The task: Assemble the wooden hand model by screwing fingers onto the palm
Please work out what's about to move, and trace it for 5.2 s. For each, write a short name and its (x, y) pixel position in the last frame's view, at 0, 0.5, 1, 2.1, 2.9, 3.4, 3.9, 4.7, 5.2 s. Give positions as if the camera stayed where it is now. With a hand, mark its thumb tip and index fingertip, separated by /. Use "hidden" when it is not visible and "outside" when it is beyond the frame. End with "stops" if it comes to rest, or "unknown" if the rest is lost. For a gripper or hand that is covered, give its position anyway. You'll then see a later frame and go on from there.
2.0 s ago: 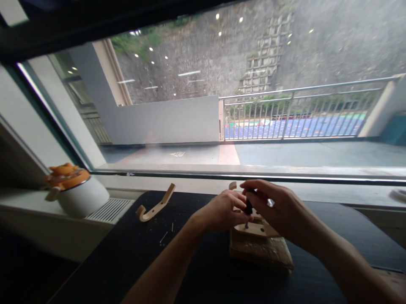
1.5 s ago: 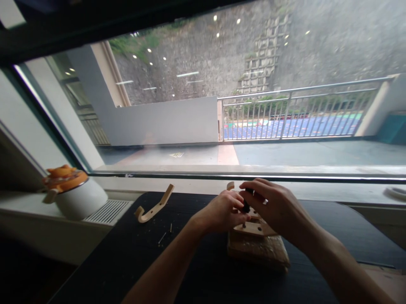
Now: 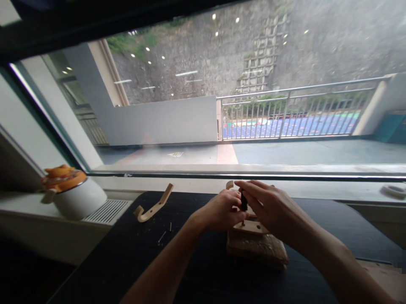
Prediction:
left hand: (250, 215)/(244, 221) (253, 215)/(244, 221) (253, 215)/(246, 220) (254, 216)/(250, 217) (252, 217)/(249, 217) (251, 217)/(252, 218) (253, 217)/(248, 222) (252, 218)/(250, 219) (252, 217)/(251, 218)
right hand: (246, 192)/(232, 185) (247, 192)/(233, 187) (245, 191)/(237, 186) (248, 192)/(235, 191) (245, 193)/(233, 191) (244, 195)/(235, 186) (244, 192)/(243, 191) (242, 194)/(240, 191) (245, 193)/(240, 189)

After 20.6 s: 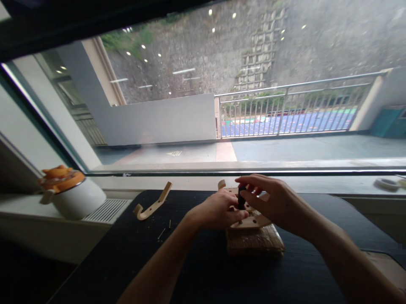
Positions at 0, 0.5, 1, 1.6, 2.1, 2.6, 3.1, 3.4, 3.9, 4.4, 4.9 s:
right hand: (243, 192)/(235, 186) (240, 191)/(241, 192) (242, 193)/(233, 189) (239, 195)/(234, 188) (239, 195)/(242, 193) (242, 195)/(232, 191) (237, 194)/(240, 194) (242, 195)/(230, 191) (237, 191)/(236, 192) (241, 190)/(235, 190) (242, 195)/(232, 190)

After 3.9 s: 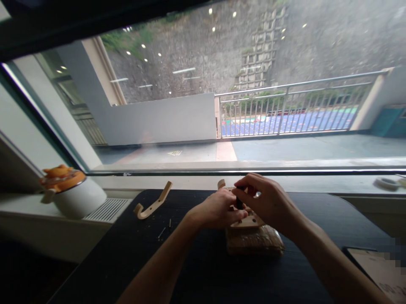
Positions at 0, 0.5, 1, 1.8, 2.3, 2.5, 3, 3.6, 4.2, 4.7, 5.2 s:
black-handled screwdriver: (239, 202) (239, 200) (238, 199) (248, 203) (244, 208) (243, 210) hidden hidden (241, 209) (240, 211) (240, 213)
left hand: (248, 214)/(246, 215) (248, 214)/(244, 217) (249, 213)/(243, 217) (233, 223)/(222, 197) (233, 229)/(234, 220) stops
right hand: (236, 190)/(236, 191) (241, 189)/(234, 189) (241, 194)/(231, 190) (252, 204)/(246, 207) unknown

